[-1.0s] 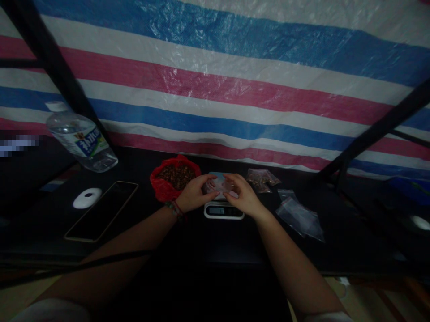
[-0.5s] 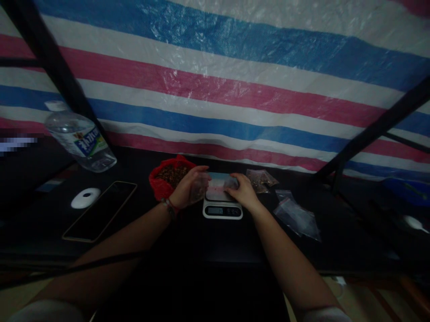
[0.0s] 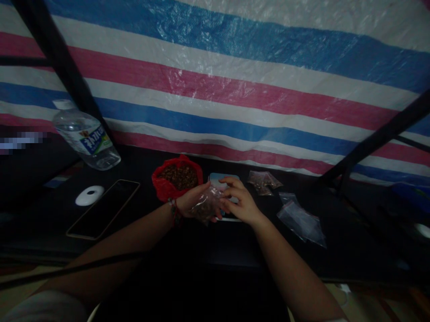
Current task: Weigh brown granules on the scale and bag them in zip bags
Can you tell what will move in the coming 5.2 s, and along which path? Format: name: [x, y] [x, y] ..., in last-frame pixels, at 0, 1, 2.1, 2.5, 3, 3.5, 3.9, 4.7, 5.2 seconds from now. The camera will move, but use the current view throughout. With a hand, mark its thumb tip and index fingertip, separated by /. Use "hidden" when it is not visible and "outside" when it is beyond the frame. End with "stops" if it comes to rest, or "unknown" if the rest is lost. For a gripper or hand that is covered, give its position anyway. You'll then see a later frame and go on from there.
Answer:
clear zip bag of brown granules: [206, 205] [221, 186] [219, 198] [220, 194] [221, 198] [221, 195] [221, 199] [219, 204] [221, 200]
left hand: [210, 181]/[224, 202] [220, 201]/[225, 191] [220, 195]/[220, 198] [217, 187]/[215, 189] [217, 188]/[214, 192] [214, 186]/[212, 187] [217, 190]/[215, 191] [217, 196]/[219, 197] [214, 188]/[213, 189]
right hand: [222, 198]/[221, 197] [233, 185]/[234, 181] [228, 188]/[226, 189] [229, 188]/[228, 187] [230, 189]/[230, 190] [231, 188]/[231, 188] [227, 191]/[227, 191] [222, 196]/[220, 197] [230, 189]/[228, 194]

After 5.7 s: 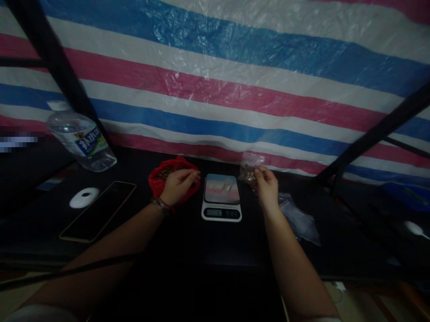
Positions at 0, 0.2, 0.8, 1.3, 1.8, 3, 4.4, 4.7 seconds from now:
clear zip bag of brown granules: [251, 168] [250, 180] [249, 182] stops
red plastic bag of granules: [173, 179] [173, 179] [177, 181] [175, 181] [177, 183] [178, 185] [183, 184] [182, 183]
left hand: [197, 174]/[200, 174] [197, 176]/[198, 182] [180, 171]/[180, 174] [195, 184]/[194, 174] [182, 180]/[182, 176] [174, 163]/[178, 165] [166, 158]/[178, 163] [165, 159]/[177, 162]
right hand: [254, 172]/[253, 168] [257, 175]/[261, 173] [258, 177]/[256, 176] [229, 188]/[230, 174] [222, 186]/[221, 171] [187, 184]/[185, 181] [177, 178]/[176, 175] [178, 179]/[178, 172]

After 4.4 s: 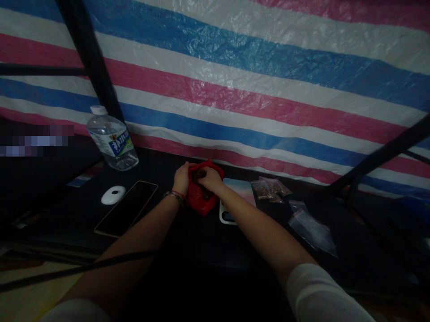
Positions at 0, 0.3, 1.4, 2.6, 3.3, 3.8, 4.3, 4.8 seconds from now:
clump of brown granules: [198, 174] [198, 175] [209, 179] [219, 176] [242, 186] stops
left hand: [188, 161]/[197, 166] [187, 162]/[197, 166] [190, 162]/[197, 166] [194, 165]/[200, 169] [187, 171]/[190, 163] [213, 181]/[212, 178] [211, 181]/[210, 177] [204, 179]/[205, 179]
right hand: [196, 181]/[195, 177] [196, 181]/[196, 175] [206, 186]/[206, 177] [216, 182]/[216, 173] [242, 189]/[246, 178] [269, 179]/[263, 178] [267, 182]/[262, 179] [257, 187]/[253, 178]

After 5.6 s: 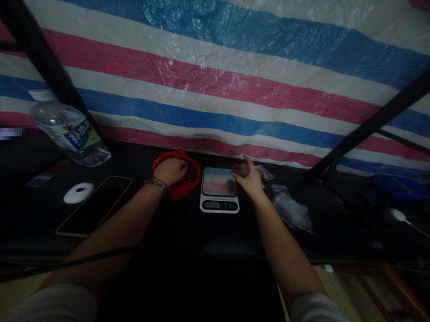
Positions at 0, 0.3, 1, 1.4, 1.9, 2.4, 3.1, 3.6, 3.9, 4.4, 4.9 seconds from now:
clump of brown granules: [240, 168] [244, 169] [243, 169] [242, 169] [234, 173] [226, 175] stops
left hand: [188, 166]/[185, 168] [211, 181]/[213, 171] [240, 234]/[235, 205] [241, 234]/[236, 205] [237, 221]/[236, 206] [179, 164]/[178, 164] [184, 171]/[183, 168] [182, 175]/[180, 171] [184, 170]/[184, 171] [181, 173]/[184, 170] [179, 169]/[182, 168]
right hand: [234, 173]/[244, 155] [238, 173]/[250, 155] [237, 173]/[249, 155] [236, 173]/[248, 156] [229, 178]/[238, 157] [221, 180]/[229, 160] [243, 169]/[245, 160] [243, 173]/[241, 164] [243, 172]/[241, 164] [241, 172]/[239, 164] [240, 172]/[237, 166]

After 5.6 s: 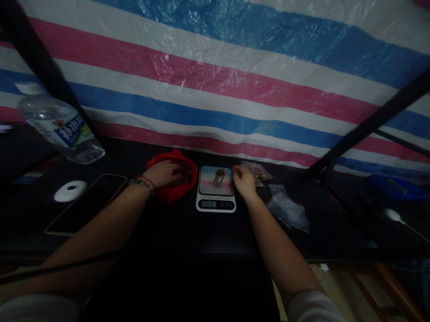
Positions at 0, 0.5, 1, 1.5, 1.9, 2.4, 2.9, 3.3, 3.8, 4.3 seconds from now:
small pinch of brown granules: hidden hidden hidden hidden hidden [187, 174] [212, 179] stops
left hand: [182, 175]/[181, 171] [183, 177]/[180, 171] [180, 173]/[180, 173] [178, 171]/[183, 169] [179, 169]/[184, 167] [189, 170]/[192, 170] [212, 184]/[216, 176] [213, 184]/[217, 176] [180, 166]/[181, 166] [186, 175]/[190, 172]
right hand: [235, 172]/[231, 168] [235, 171]/[231, 169] [234, 171]/[231, 169] [234, 172]/[230, 170] [234, 173]/[229, 170] [234, 172]/[229, 170] [233, 172]/[229, 169] [234, 173]/[231, 175] [227, 183]/[225, 183] [235, 171]/[233, 176]

